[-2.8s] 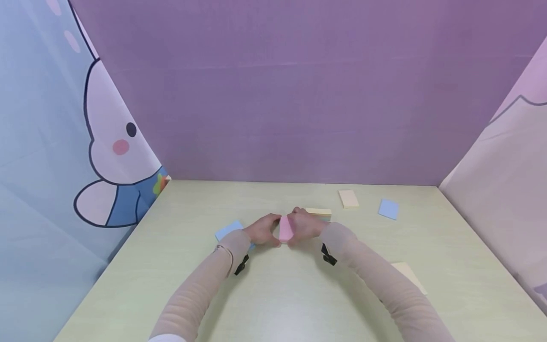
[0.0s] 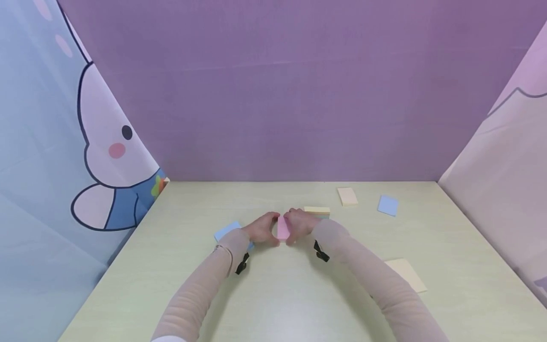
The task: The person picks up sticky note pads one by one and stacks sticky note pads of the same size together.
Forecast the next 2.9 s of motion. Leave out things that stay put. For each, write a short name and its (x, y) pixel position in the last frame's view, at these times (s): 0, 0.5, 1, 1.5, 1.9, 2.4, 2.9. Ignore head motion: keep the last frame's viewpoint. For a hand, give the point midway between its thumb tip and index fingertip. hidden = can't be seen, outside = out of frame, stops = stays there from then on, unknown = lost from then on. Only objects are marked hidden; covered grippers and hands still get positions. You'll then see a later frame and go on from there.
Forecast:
right hand: (284, 234) (285, 235) (284, 235) (284, 235) (284, 226) (305, 208) (339, 189)

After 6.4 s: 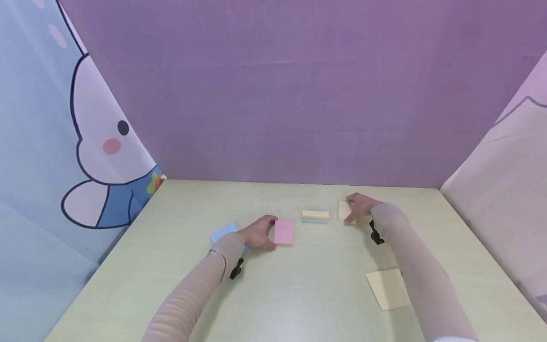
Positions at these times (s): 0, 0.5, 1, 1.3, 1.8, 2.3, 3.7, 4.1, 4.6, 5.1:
small cream sticky note pad: (347, 212) (347, 212) (346, 216) (344, 216) (343, 215) (347, 212) (324, 212) (312, 216) (300, 222) (290, 226)
right hand: (343, 209) (343, 212) (343, 216) (342, 218) (341, 216) (345, 213) (320, 214) (309, 219) (297, 226) (286, 231)

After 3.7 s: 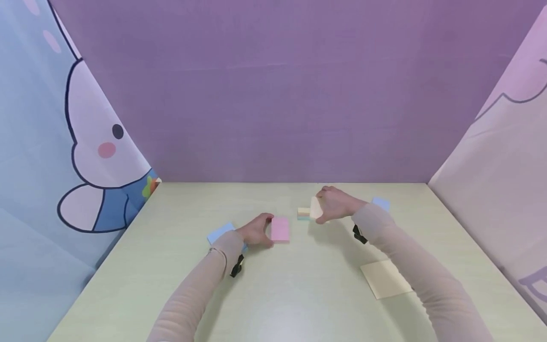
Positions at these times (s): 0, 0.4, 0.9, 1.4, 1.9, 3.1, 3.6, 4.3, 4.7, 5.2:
small cream sticky note pad: (318, 208) (307, 213) (295, 218) (286, 223) (279, 226) stops
right hand: (314, 210) (304, 215) (292, 222) (282, 228) (276, 231) stops

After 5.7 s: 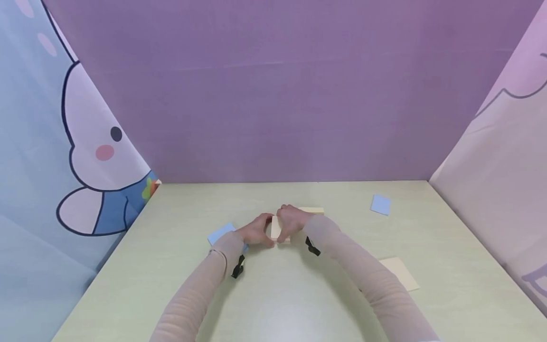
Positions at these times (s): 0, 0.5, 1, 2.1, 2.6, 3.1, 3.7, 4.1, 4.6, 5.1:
right hand: (277, 232) (277, 233) (275, 229) (337, 201) (362, 199) (373, 200) (379, 205) (378, 206) stops

